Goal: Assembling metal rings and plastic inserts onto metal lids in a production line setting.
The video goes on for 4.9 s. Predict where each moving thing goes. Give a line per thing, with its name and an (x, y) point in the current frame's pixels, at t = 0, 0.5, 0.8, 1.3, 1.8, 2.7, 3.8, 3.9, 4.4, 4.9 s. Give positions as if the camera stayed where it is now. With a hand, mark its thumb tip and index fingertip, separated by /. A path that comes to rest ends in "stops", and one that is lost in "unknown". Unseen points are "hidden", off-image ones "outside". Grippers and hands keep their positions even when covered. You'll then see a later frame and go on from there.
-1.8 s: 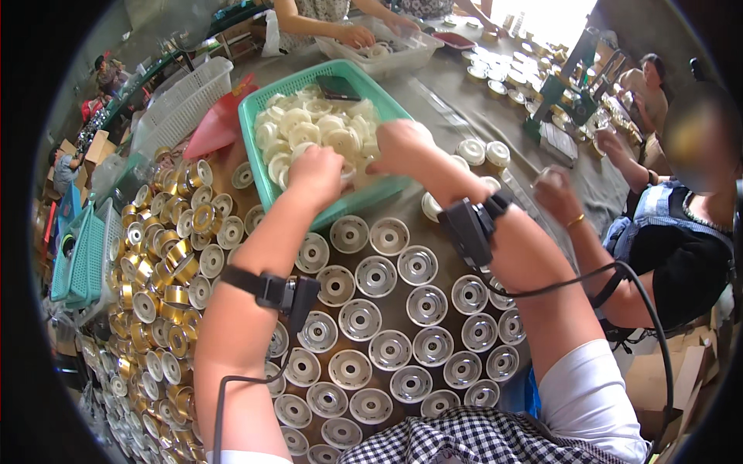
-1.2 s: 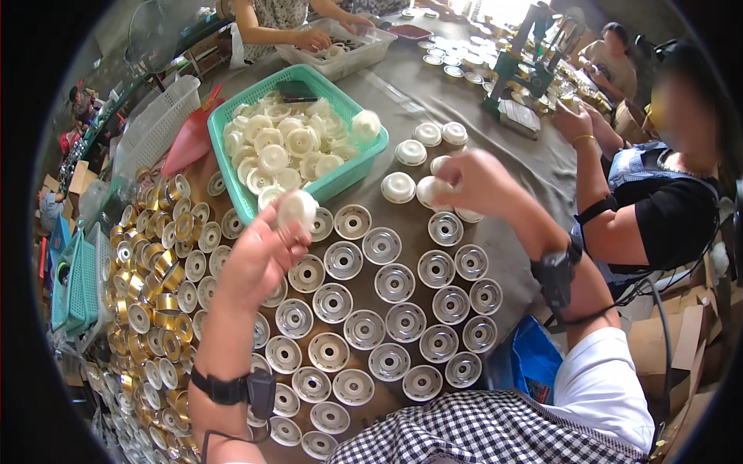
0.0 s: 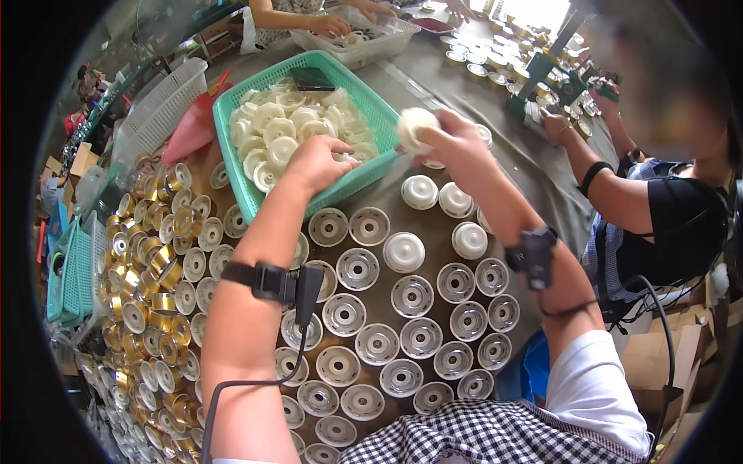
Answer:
white plastic insert: (416, 128) (515, 263) (496, 275) (498, 272) (520, 266) stops
white plastic insert: (341, 155) (359, 171) (460, 271) (465, 281) (462, 267) stops
white plastic insert: hidden hidden hidden hidden hidden (286, 181) (480, 292) (487, 277) (491, 269) (491, 269)
white plastic insert: hidden hidden hidden hidden hidden (413, 117) (507, 279) (512, 264) (516, 261) (520, 257)
left hand: (350, 162)/(342, 145) (345, 164)/(340, 146) (451, 262)/(450, 240) (459, 268)/(449, 258) (325, 149)/(314, 117) (265, 174)/(297, 162) (473, 308)/(485, 279) (481, 294)/(490, 265) (307, 174)/(295, 149) (281, 154)/(278, 141)
right hand: (416, 132)/(415, 126) (506, 278)/(504, 247) (483, 302)/(493, 265) (476, 305)/(492, 260) (409, 167)/(398, 137) (402, 135)/(419, 108) (500, 296)/(512, 267) (504, 280)/(517, 251) (384, 166)/(375, 136) (376, 121)/(366, 102)

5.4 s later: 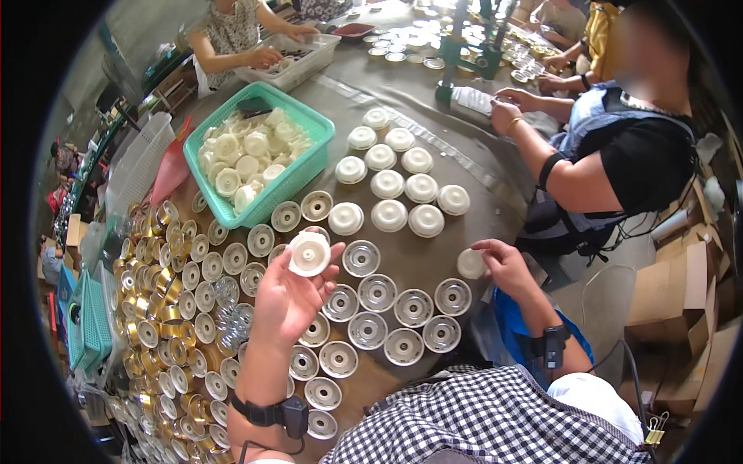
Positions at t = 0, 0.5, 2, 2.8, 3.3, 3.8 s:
white plastic insert: (309, 253) (361, 347) (418, 279) stops
white plastic insert: (471, 263) (466, 251) hidden (447, 242) stops
white plastic insert: hidden hidden (256, 185) (255, 238) (344, 298) (351, 288)
white plastic insert: hidden hidden hidden (299, 166) (355, 253) (369, 238)
left hand: (292, 251)/(317, 232) (326, 338)/(353, 316) (263, 199)/(246, 192) (273, 248)/(253, 221) (348, 311)/(336, 284) (361, 302)/(344, 273)
right hand: (480, 256)/(473, 250) (463, 267)/(471, 241) (276, 184)/(273, 166) (308, 169)/(309, 155) (363, 266)/(356, 243) (379, 248)/(370, 224)

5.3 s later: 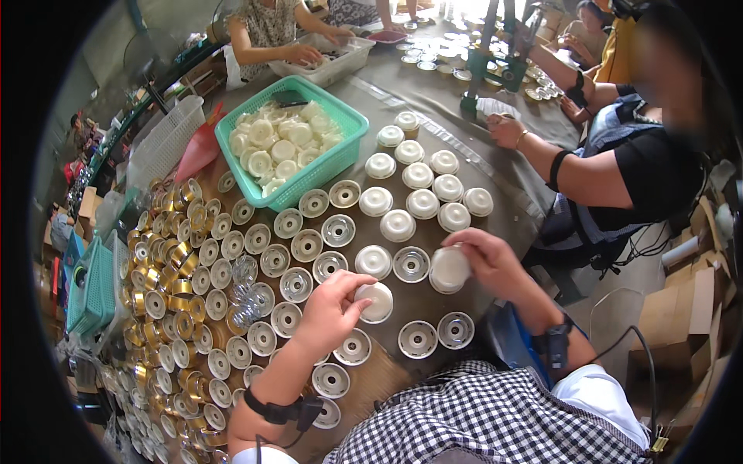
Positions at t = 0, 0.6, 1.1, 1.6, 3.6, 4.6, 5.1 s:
white plastic insert: (449, 266) (413, 257) stops
white plastic insert: hidden hidden hidden hidden (458, 297) (460, 265) (460, 265)
white plastic insert: hidden hidden hidden hidden (367, 387) (395, 382) (389, 374)
bunch of silver metal rings: (247, 309) (247, 309) (247, 309) (247, 309) (247, 309) (252, 302) (268, 302)
left hand: (366, 303)/(375, 283) (378, 314)/(375, 294) (381, 318)/(378, 296) (335, 253)/(324, 230) (380, 403)/(354, 373) (406, 397)/(383, 370) (400, 392)/(386, 368)
right hand: (460, 248)/(447, 245) (417, 265)/(412, 240) (415, 273)/(414, 244) (394, 232)/(391, 203) (449, 318)/(449, 282) (275, 299)/(275, 290) (282, 270)/(280, 273)

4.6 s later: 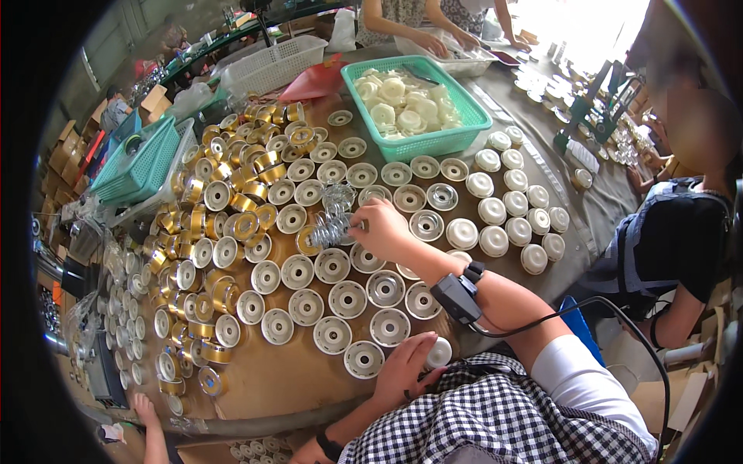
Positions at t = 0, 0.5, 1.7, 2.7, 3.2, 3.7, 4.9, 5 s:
white plastic insert: (437, 353) (433, 344) (432, 344) (432, 344) (432, 344) (432, 344) (486, 303) (481, 304)
bunch of silver metal rings: (332, 229) (371, 224) (449, 390) (435, 357) (443, 365) (438, 376) (271, 371) (264, 368)
left hand: (444, 369)/(434, 336) (439, 363)/(438, 334) (426, 374)/(438, 383) (438, 368)/(422, 345) (420, 355)/(436, 365) (416, 360)/(431, 381) (275, 371)/(274, 370) (267, 362)/(257, 365)
right hand: (351, 237)/(355, 229) (391, 204)/(384, 208) (477, 393)/(464, 375) (466, 360)/(451, 329) (469, 364)/(461, 338) (474, 374)/(459, 358) (484, 318)/(492, 292) (479, 318)/(485, 294)

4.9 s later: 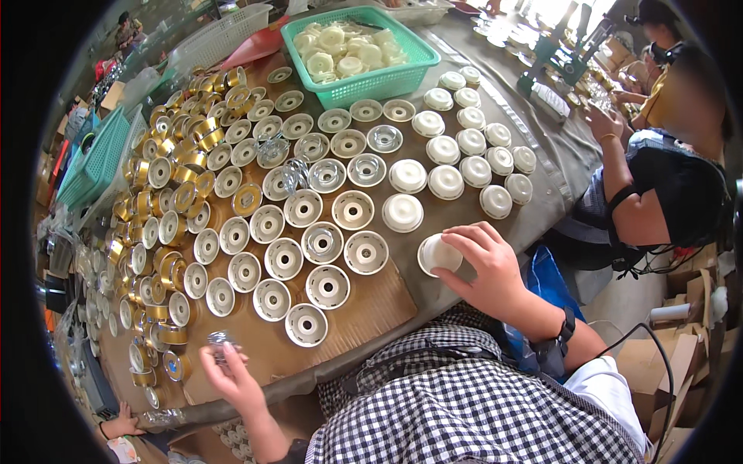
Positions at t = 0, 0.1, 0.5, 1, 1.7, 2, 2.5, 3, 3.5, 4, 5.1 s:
white plastic insert: (470, 118) (470, 118) (470, 118) (470, 118) (470, 118) (470, 118) (470, 118) (470, 118) (470, 118) (470, 118) (493, 86)
white plastic insert: (498, 135) (498, 135) (498, 135) (498, 135) (498, 135) (498, 135) (498, 135) (498, 135) (498, 135) (498, 135) (519, 98)
white plastic insert: (470, 142) (470, 142) (470, 142) (470, 142) (470, 142) (470, 142) (470, 142) (470, 142) (470, 142) (470, 142) (502, 107)
white plastic insert: (499, 160) (499, 160) (499, 160) (499, 160) (499, 160) (499, 160) (499, 160) (499, 160) (499, 160) (499, 160) (534, 119)
white plastic insert: (475, 171) (475, 171) (475, 171) (475, 171) (475, 171) (475, 171) (475, 171) (475, 171) (475, 171) (475, 171) (517, 130)
white plastic insert: (519, 188) (519, 188) (519, 188) (519, 188) (519, 188) (519, 188) (519, 188) (519, 188) (519, 188) (517, 190) (539, 146)
white plastic insert: (407, 175) (407, 175) (407, 175) (407, 175) (407, 175) (407, 175) (407, 175) (407, 175) (407, 175) (407, 178) (459, 120)
white plastic insert: (442, 150) (442, 150) (442, 150) (442, 150) (442, 150) (442, 150) (442, 150) (442, 150) (442, 150) (442, 150) (471, 100)
white plastic insert: (402, 212) (402, 212) (402, 212) (402, 212) (402, 212) (402, 212) (402, 212) (402, 212) (402, 212) (400, 217) (465, 147)
white plastic insert: (446, 182) (446, 182) (446, 182) (446, 182) (446, 182) (446, 182) (446, 182) (446, 182) (446, 182) (446, 182) (488, 128)
white plastic insert: (496, 201) (496, 201) (496, 201) (496, 201) (496, 201) (496, 201) (496, 201) (496, 201) (496, 201) (492, 203) (520, 159)
white plastic insert: (440, 254) (437, 255) (445, 248) (447, 246) (447, 246) (447, 246) (447, 246) (447, 246) (454, 225) (451, 221) (494, 157)
bunch of silver metal rings: (221, 347) (216, 344) (220, 346) (197, 339) stops
left hand: (224, 346)/(225, 345) (219, 338)/(210, 342) (219, 334)/(195, 331) (324, 380)/(328, 373) (309, 339)/(312, 331) (331, 317)/(335, 310) (346, 336)/(345, 326) (342, 383)/(346, 359) (359, 352)/(357, 345) (380, 248)/(407, 167) (464, 180)/(468, 109)
right hand: (440, 272)/(447, 241) (437, 273)/(441, 244) (446, 263)/(448, 236) (514, 366)/(503, 358) (491, 363)/(485, 352) (483, 372)/(472, 372) (431, 337)/(423, 340) (453, 316)/(449, 296) (444, 257)/(445, 208) (438, 257)/(492, 189) (484, 183)/(535, 140)

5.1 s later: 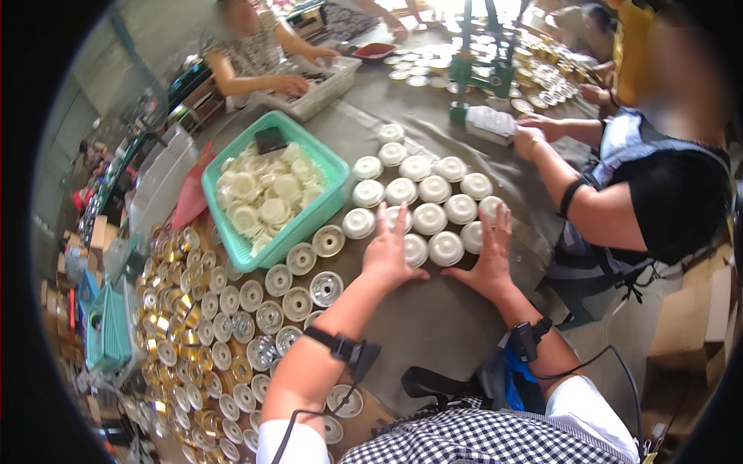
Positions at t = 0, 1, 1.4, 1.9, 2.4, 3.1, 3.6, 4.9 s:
bunch of silver metal rings: (241, 327) (241, 327) (241, 327) (215, 328) (311, 365) (336, 399) (333, 410) (337, 375)
round metal lid: (329, 240) (312, 266) (352, 306) (332, 319) stops
round metal lid: (326, 288) (326, 288) (376, 345) (348, 358) hidden hidden hidden hidden
round metal lid: (301, 259) (286, 286) (311, 328) stops
left hand: (424, 278)/(401, 201) (300, 299)/(284, 277) (306, 325)/(297, 304) (237, 330)/(216, 310) (332, 379)/(291, 335) (322, 382)/(354, 385) (314, 395)/(350, 416) (352, 382)/(334, 359)
right hand: (446, 272)/(485, 208) (312, 286)/(306, 253) (365, 326)/(348, 292) (344, 343)/(332, 319) (334, 371)/(318, 343) (361, 388)/(334, 380) (358, 404)/(332, 403) (368, 338)/(356, 313)

